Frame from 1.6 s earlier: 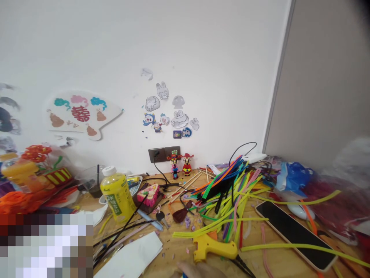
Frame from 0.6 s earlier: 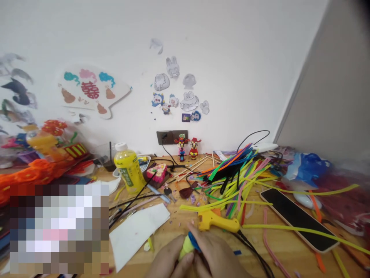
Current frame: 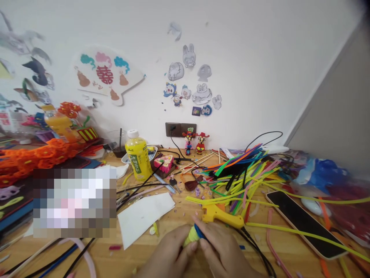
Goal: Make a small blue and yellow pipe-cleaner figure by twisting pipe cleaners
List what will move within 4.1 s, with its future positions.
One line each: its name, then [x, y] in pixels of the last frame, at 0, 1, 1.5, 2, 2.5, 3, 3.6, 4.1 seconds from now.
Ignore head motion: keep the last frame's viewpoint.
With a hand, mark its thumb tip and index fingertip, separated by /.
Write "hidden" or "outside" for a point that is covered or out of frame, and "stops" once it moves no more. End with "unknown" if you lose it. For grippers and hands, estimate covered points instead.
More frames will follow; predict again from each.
blue and yellow pipe-cleaner figure: [194, 235] [192, 232] [192, 230] [196, 242] [195, 242] [204, 230] [195, 260] [207, 215]
left hand: [198, 244]/[202, 242] [193, 242]/[193, 238] [195, 238]/[199, 221] [198, 237]/[206, 243] [199, 240]/[202, 250] [202, 265]/[198, 248] [206, 275]/[209, 254] [195, 237]/[185, 213]
right hand: [203, 242]/[191, 219] [201, 233]/[194, 225] [203, 233]/[193, 226] [205, 243]/[199, 232] [203, 241]/[196, 234] [212, 222]/[206, 216] [210, 272]/[195, 264] [215, 217]/[212, 208]

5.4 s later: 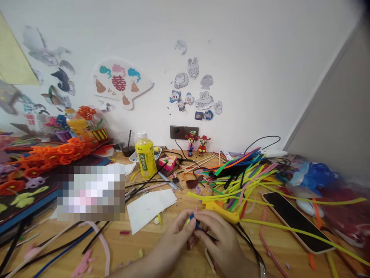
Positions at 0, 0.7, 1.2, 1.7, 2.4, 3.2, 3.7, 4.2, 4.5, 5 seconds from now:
left hand: [197, 218]/[201, 218] [198, 220]/[202, 226] [197, 219]/[204, 227] [196, 219]/[204, 225] [190, 210]/[195, 214] [197, 218]/[197, 226] [198, 219]/[200, 226] [198, 221]/[199, 228] [197, 221]/[197, 229] [199, 222]/[203, 213]
right hand: [199, 230]/[193, 219] [199, 228]/[195, 221] [199, 227]/[193, 225] [198, 228]/[192, 222] [197, 231]/[193, 215] [200, 226]/[193, 224] [201, 224]/[194, 225] [200, 227]/[197, 230] [199, 227]/[196, 232] [201, 223]/[195, 217]

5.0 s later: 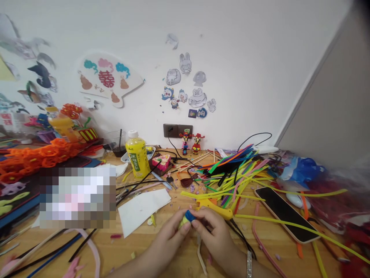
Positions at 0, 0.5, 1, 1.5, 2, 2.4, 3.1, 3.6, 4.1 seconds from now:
blue and yellow pipe-cleaner figure: [187, 219] [186, 215] [188, 220] [189, 220] [187, 217] [187, 222] [188, 219] [187, 227] [187, 220]
left hand: [193, 221]/[197, 211] [191, 215]/[191, 215] [190, 213]/[192, 223] [192, 230]/[194, 214] [191, 220]/[195, 215] [190, 218]/[193, 228] [189, 216]/[191, 224] [188, 217]/[189, 233] [188, 215]/[190, 219]
right hand: [194, 221]/[189, 217] [194, 222]/[188, 212] [193, 222]/[187, 213] [192, 221]/[192, 217] [192, 221]/[191, 215] [193, 221]/[188, 213] [193, 218]/[194, 216] [192, 227]/[188, 215] [192, 227]/[185, 209]

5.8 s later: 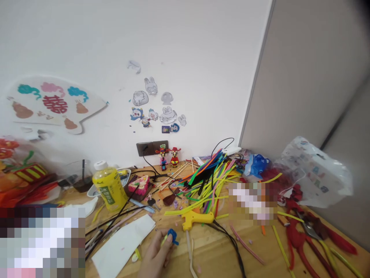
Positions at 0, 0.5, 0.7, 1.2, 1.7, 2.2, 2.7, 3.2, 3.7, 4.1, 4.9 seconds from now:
left hand: [174, 234]/[174, 238] [175, 234]/[174, 239] [174, 234]/[174, 238] [172, 232]/[174, 236] [173, 236]/[177, 234] [171, 235]/[175, 231] [172, 236]/[177, 228] [170, 234]/[175, 231] [171, 237]/[172, 236] [174, 240]/[174, 230] [170, 238]/[172, 237]

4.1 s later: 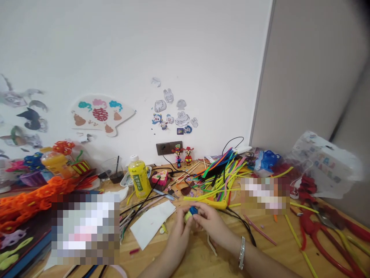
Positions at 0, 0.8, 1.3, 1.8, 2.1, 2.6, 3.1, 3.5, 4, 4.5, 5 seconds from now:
blue and yellow pipe-cleaner figure: [191, 213] [192, 216] [192, 218] [193, 214] [193, 213] [195, 215] [193, 215] [193, 214] [194, 221] stops
left hand: [193, 216]/[193, 210] [190, 211]/[191, 215] [193, 212]/[192, 219] [197, 219]/[198, 211] [197, 217]/[200, 221] [197, 218]/[202, 218] [196, 218]/[200, 220] [196, 217]/[198, 225] [197, 218]/[200, 225] [198, 218]/[201, 227] [196, 215]/[201, 219]
right hand: [194, 218]/[189, 207] [193, 219]/[189, 210] [195, 222]/[189, 213] [194, 213]/[195, 211] [195, 215]/[195, 212] [197, 218]/[195, 214] stops

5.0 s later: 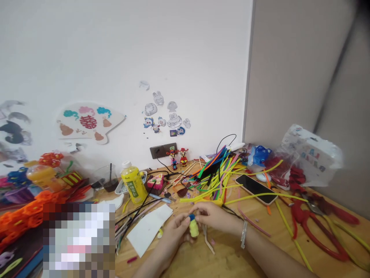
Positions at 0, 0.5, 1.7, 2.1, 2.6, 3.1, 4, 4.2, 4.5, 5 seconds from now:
blue and yellow pipe-cleaner figure: [193, 225] [189, 219] [191, 219] [190, 219] [187, 214] [180, 210] [178, 206] stops
yellow hot glue gun: [210, 202] [210, 202] [210, 202] [210, 202] [210, 202] [206, 205] [213, 189] [210, 191] stops
left hand: [193, 217]/[198, 220] [191, 216]/[191, 215] [190, 220]/[193, 213] [190, 220]/[192, 212] [186, 216]/[187, 210] [179, 211]/[179, 204] [175, 209]/[175, 202] stops
right hand: [197, 220]/[189, 216] [193, 217]/[193, 217] [195, 215]/[194, 216] [195, 216]/[192, 218] [200, 206]/[194, 204] [210, 207]/[202, 199] [207, 189]/[205, 197] [205, 193]/[205, 201] [203, 196]/[204, 202] [203, 196]/[205, 199]

